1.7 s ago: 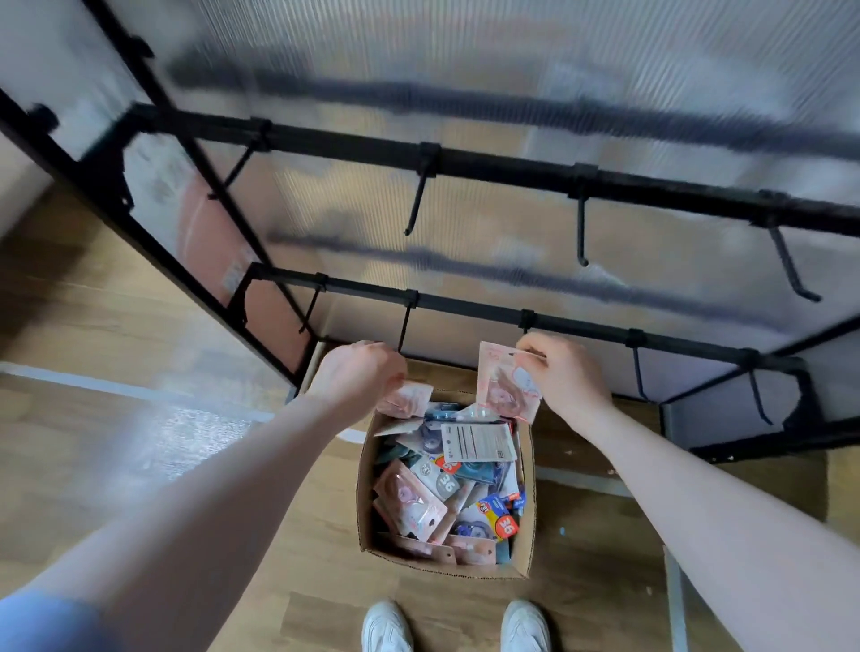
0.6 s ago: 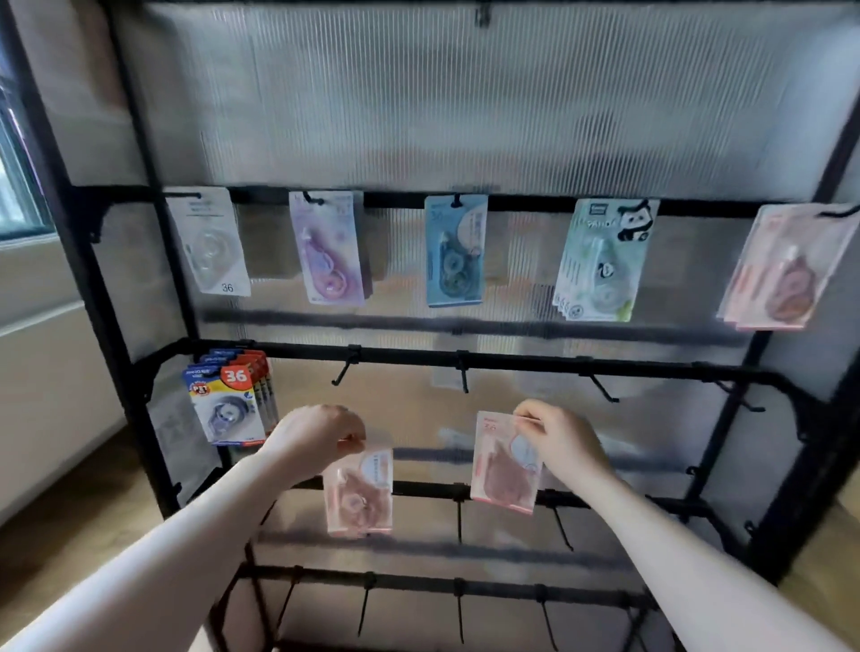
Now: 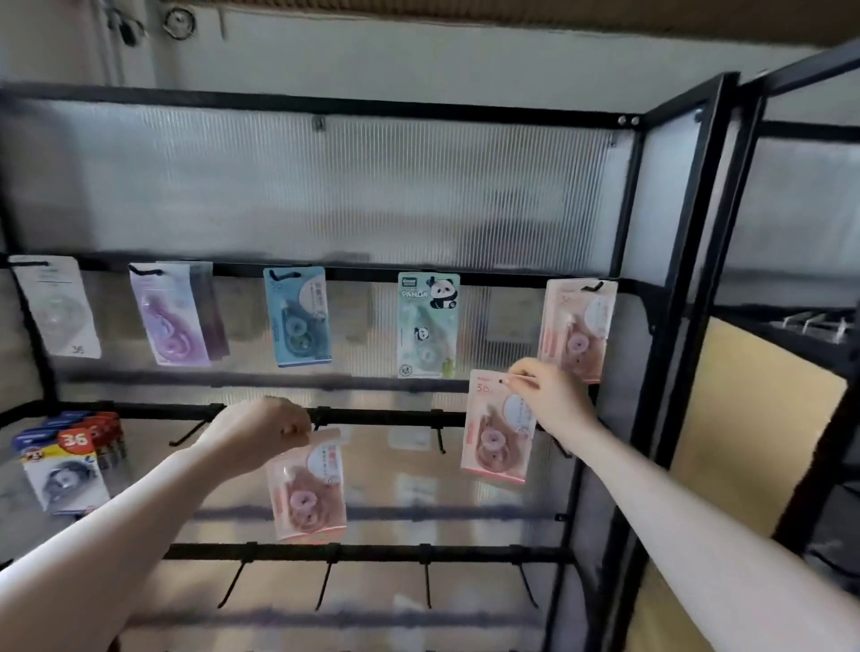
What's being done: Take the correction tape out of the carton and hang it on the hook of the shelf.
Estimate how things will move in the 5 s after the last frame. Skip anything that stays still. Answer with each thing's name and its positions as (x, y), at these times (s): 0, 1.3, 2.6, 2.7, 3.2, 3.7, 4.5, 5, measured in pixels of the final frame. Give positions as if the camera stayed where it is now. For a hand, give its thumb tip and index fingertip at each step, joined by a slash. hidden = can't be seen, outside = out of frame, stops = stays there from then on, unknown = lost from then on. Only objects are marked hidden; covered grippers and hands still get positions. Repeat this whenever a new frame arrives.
pink correction tape pack: (499, 426) (591, 336) (579, 332) (579, 332) (579, 332) hidden hidden hidden
pink correction tape pack: (306, 487) (329, 466) (299, 480) (286, 487) (198, 499) (209, 489) (220, 494) (239, 471)
left hand: (312, 430)/(308, 430) (359, 410)/(357, 409) (318, 430)/(313, 429) (301, 434)/(298, 432) (170, 447)/(172, 444) (156, 437)/(164, 434) (170, 434)/(182, 436) (196, 416)/(213, 414)
right hand: (507, 379)/(506, 387) (606, 277)/(595, 281) (523, 357)/(505, 336) (495, 369)/(476, 352) (339, 410)/(329, 399) (280, 432)/(278, 418) (292, 428)/(298, 413) (284, 428)/(297, 424)

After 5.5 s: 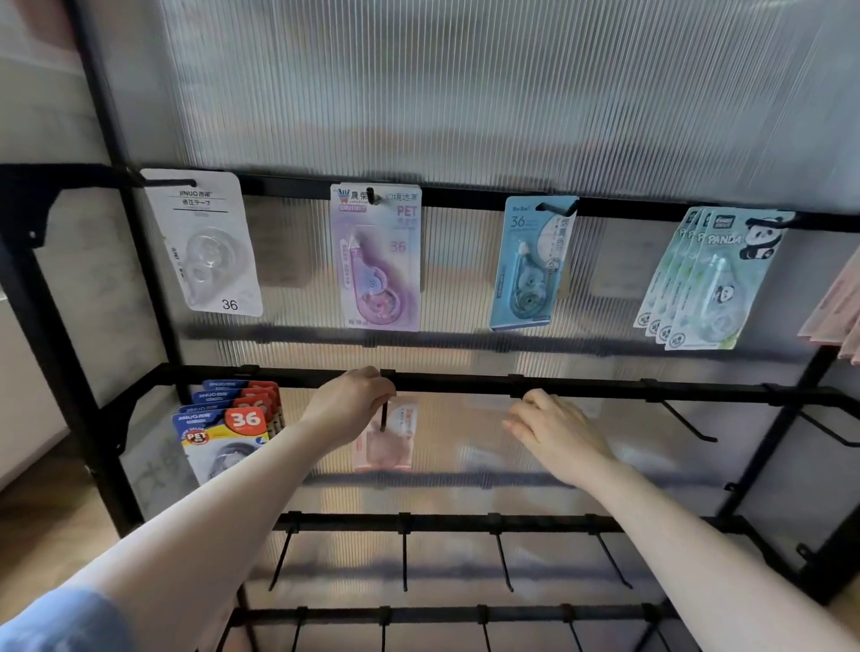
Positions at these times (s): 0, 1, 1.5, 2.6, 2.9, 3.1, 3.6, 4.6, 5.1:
left hand: (390, 388)/(395, 385) (417, 534)/(403, 482) outside outside outside outside outside outside outside
right hand: (504, 415)/(504, 400) (561, 521)/(563, 474) outside/(562, 644) outside outside outside outside outside outside

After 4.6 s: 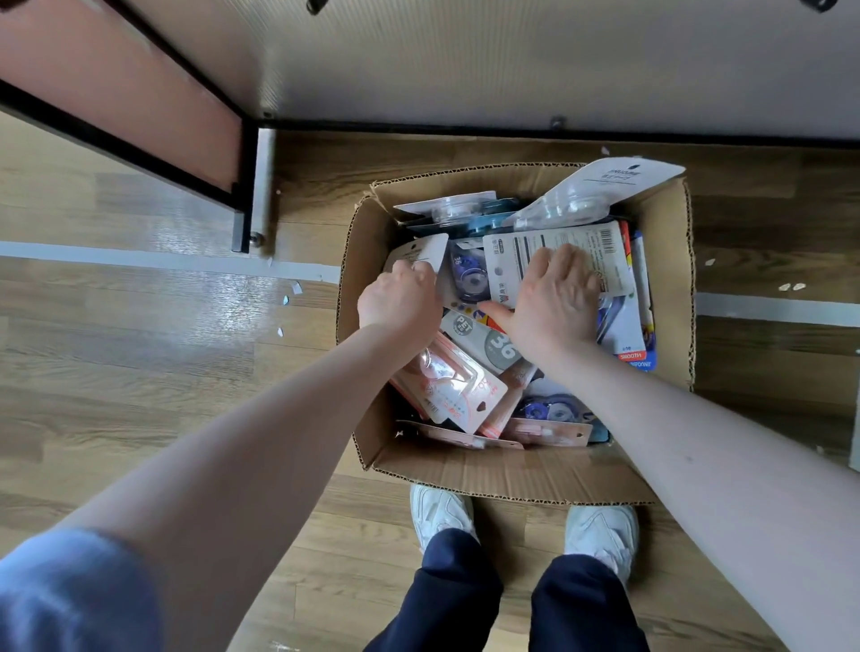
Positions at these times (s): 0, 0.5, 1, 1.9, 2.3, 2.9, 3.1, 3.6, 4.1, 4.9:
white correction tape pack: (418, 259) (388, 304) (383, 391) (341, 337) hidden hidden hidden hidden hidden hidden
purple correction tape pack: (555, 265) (568, 276) (581, 286) (633, 270) (811, 119) hidden hidden hidden hidden hidden
left hand: (431, 281)/(417, 269) (389, 321)/(379, 243) (361, 333)/(365, 314) (342, 260)/(347, 261) (106, 18)/(150, 69) unknown
right hand: (478, 301)/(551, 252) (516, 321)/(524, 259) (570, 343)/(536, 297) (710, 192)/(689, 205) unknown

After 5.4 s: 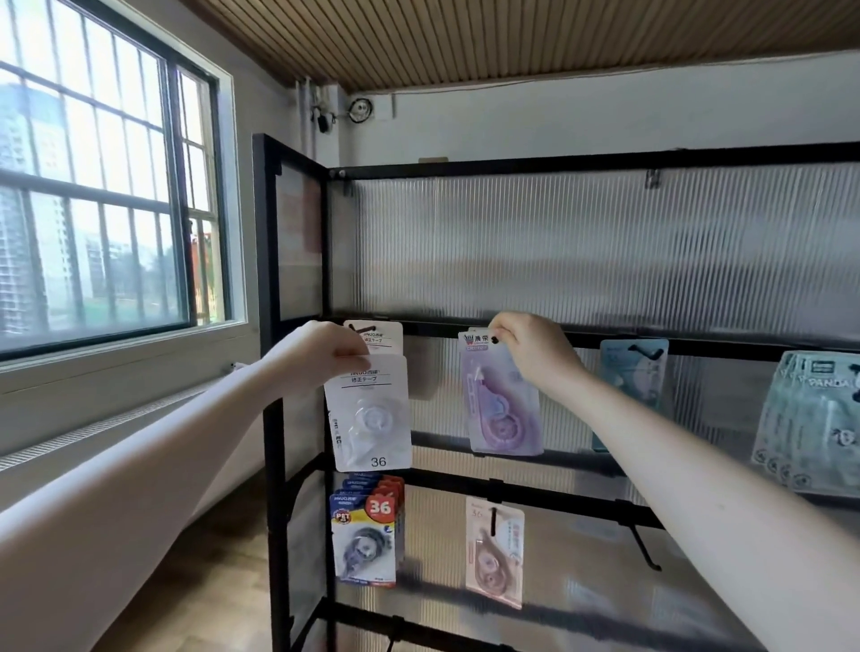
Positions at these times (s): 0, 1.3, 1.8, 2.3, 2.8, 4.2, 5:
white correction tape pack: (370, 411) (361, 376) (359, 371) (351, 377) (345, 379) (372, 369) (379, 380)
left hand: (367, 366)/(365, 369) (355, 327)/(357, 326) (353, 318)/(354, 319) (339, 312)/(355, 308) (341, 313)/(357, 309) (350, 331)/(362, 311) (386, 484)/(369, 424)
right hand: (499, 326)/(490, 334) (504, 344)/(495, 309) (513, 362)/(509, 314) (517, 361)/(506, 320) (530, 362)/(529, 331) (552, 401)/(550, 375) (576, 491)/(571, 463)

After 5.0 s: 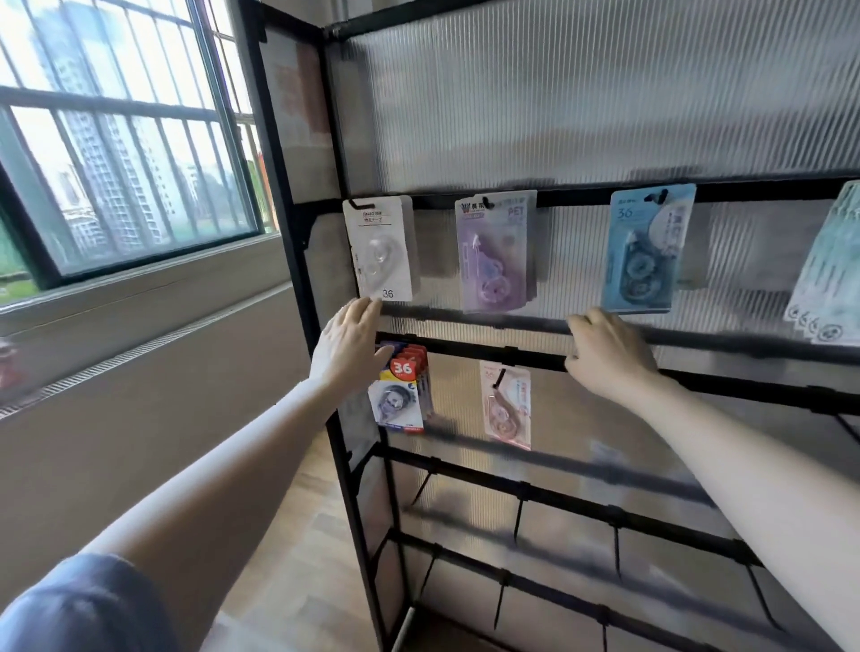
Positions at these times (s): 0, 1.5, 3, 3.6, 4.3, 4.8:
left hand: (391, 341)/(375, 291) outside/(510, 642) outside outside outside outside
right hand: (572, 348)/(572, 324) outside outside outside outside outside

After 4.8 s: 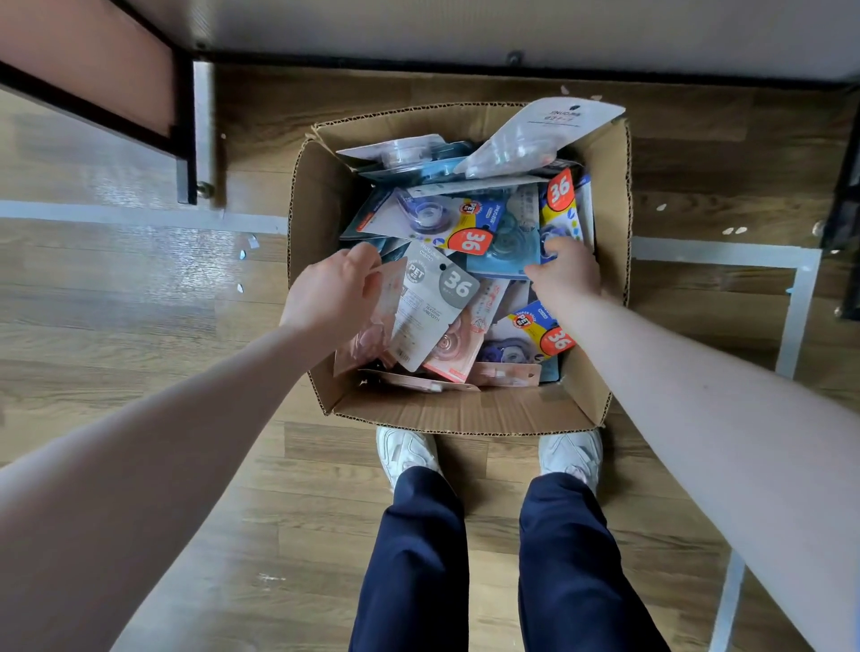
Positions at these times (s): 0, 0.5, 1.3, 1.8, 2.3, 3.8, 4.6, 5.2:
pink correction tape pack: (371, 317) (372, 320) (364, 318) (367, 330) (277, 267) hidden hidden hidden
blue correction tape pack: (509, 235) (526, 319) (518, 340) (549, 339) (630, 227) hidden hidden hidden
left hand: (374, 262)/(365, 267) (378, 267)/(370, 269) (366, 261)/(358, 262) (359, 294)/(352, 293) (262, 213)/(262, 212) unknown
right hand: (530, 263)/(538, 249) (559, 375)/(557, 349) (531, 288)/(531, 265) (560, 295)/(562, 305) (661, 126)/(650, 168) unknown

